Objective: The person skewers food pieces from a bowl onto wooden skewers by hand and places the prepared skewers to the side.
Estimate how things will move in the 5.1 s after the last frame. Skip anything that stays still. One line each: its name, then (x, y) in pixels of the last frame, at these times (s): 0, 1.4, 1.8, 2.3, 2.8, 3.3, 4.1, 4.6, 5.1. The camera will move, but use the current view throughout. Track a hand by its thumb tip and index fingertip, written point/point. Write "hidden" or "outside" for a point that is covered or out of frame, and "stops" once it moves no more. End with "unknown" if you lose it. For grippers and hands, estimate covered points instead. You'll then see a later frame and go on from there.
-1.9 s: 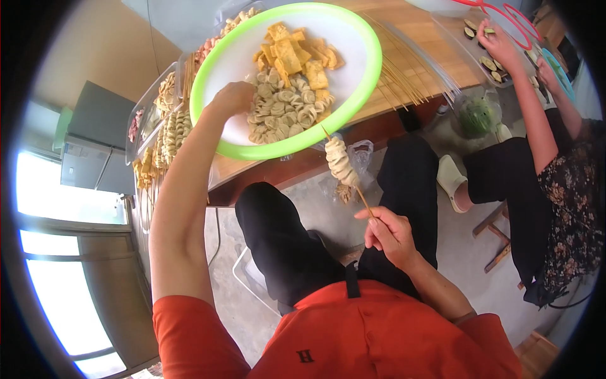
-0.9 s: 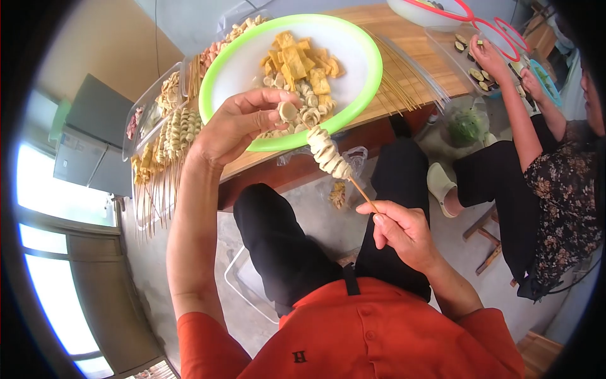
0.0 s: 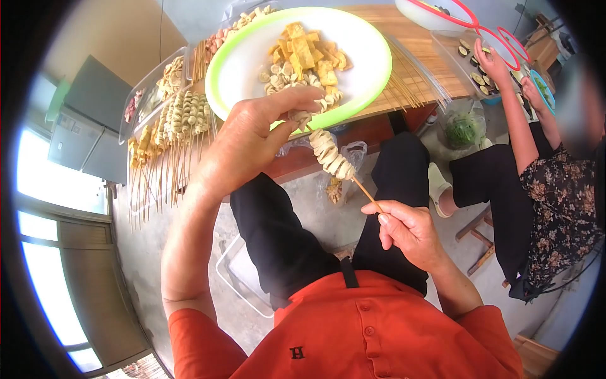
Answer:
wooden skewer with spiral gluten: (342, 168) (340, 170) (339, 171) (338, 169) (337, 169) (336, 166) (323, 167) (324, 167) (321, 174)
small curled gluten piece: (299, 117) (291, 111) (289, 111) (300, 118) (304, 127) (307, 127) (290, 116) (292, 114) (286, 123)
left hand: (291, 123)/(312, 95) (292, 121)/(292, 94) (289, 121)/(290, 95) (299, 130)/(301, 101) (293, 124)/(311, 109) (293, 123)/(313, 111) (321, 161)/(326, 134) (310, 159)/(319, 136) (294, 150)/(309, 129)
right hand: (383, 216)/(368, 211) (375, 222)/(363, 212) (374, 222)/(362, 212) (373, 221)/(360, 212) (373, 218)/(360, 208) (370, 215)/(357, 205) (349, 209)/(331, 206) (347, 207)/(329, 205) (344, 213)/(327, 211)

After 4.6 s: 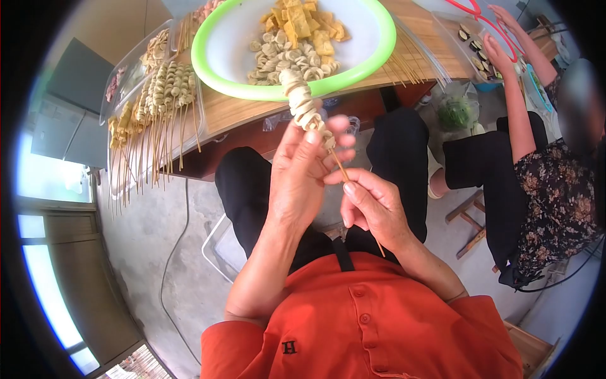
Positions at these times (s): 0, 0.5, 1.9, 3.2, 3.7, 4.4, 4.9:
wooden skewer with spiral gluten: (325, 139) (321, 147) (314, 157) (316, 150) (321, 152) (304, 146) (300, 152)
small curled gluten piece: (290, 79) (283, 88) (276, 103) (279, 92) (281, 87) (258, 87) (255, 96)
left hand: (310, 128)/(319, 105) (292, 118)/(308, 96) (271, 111)/(290, 88) (302, 139)/(307, 111) (321, 153)/(320, 122) (299, 146)/(306, 118) (270, 124)/(287, 103)
right hand: (348, 184)/(328, 181) (345, 191)/(326, 188) (341, 198)/(322, 197) (340, 194)/(322, 189) (341, 187)/(321, 184) (337, 198)/(323, 194) (333, 203)/(320, 199)

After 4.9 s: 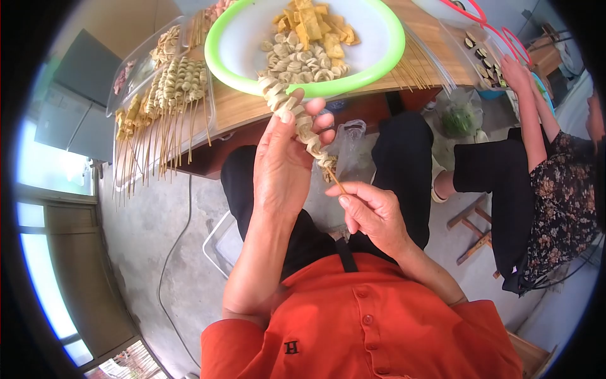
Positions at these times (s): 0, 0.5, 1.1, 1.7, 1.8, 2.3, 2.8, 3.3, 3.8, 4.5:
wooden skewer with spiral gluten: (313, 144) (311, 151) (306, 153) (308, 153) (309, 152) (317, 144) (324, 139) (327, 123) (281, 111) (143, 106)
small curled gluten piece: (270, 86) (269, 91) (265, 95) (269, 95) (267, 93) (277, 82) (286, 76) (287, 61) (239, 55) hidden
left hand: (285, 113)/(301, 95) (266, 107)/(293, 92) (251, 100)/(280, 85) (253, 98)/(282, 84) (257, 100)/(286, 85) (297, 120)/(305, 100) (323, 135)/(319, 108) (336, 165)/(339, 149) (308, 161)/(308, 156) (141, 122)/(142, 123)
right hand: (345, 198)/(331, 194) (343, 201)/(328, 198) (341, 204)/(326, 201) (342, 203)/(328, 201) (343, 203)/(329, 199) (345, 197)/(332, 191) (347, 195)/(336, 184) (350, 188)/(342, 169) (333, 194)/(331, 173) (346, 190)/(336, 184)

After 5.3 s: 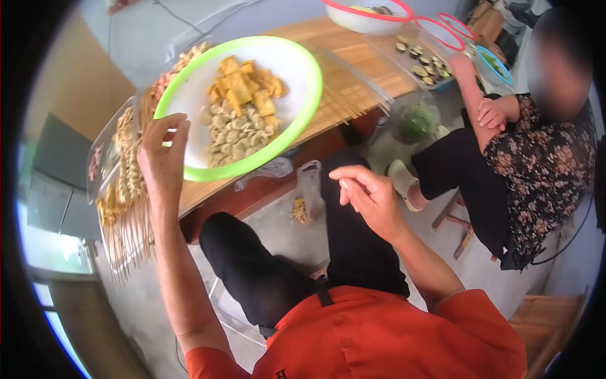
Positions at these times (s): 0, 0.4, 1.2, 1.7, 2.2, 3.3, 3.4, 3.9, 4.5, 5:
bare wooden skewer: hidden hidden (343, 98) (215, 194) (289, 155) (311, 145) (312, 146) (335, 130) (264, 189) (271, 201)
long spiral gluten piece: hidden hidden hidden hidden hidden (254, 120) (254, 117) (228, 94) (262, 221) (264, 234)
left hand: (184, 126)/(181, 119) (236, 124)/(233, 117) (236, 125)/(233, 120) (181, 144)/(190, 132) (195, 109)/(199, 102) (249, 110)/(248, 112) (247, 104)/(247, 106) (207, 81)/(215, 77) (239, 196)/(247, 190) (247, 224)/(252, 219)
right hand: (344, 183)/(337, 179) (379, 131)/(378, 130) (370, 117)/(371, 125) (301, 244)/(306, 242) (294, 195)/(291, 198) (310, 186)/(308, 188) (312, 186)/(309, 188) (326, 169)/(317, 169) (280, 252)/(266, 228) (275, 242)/(270, 233)

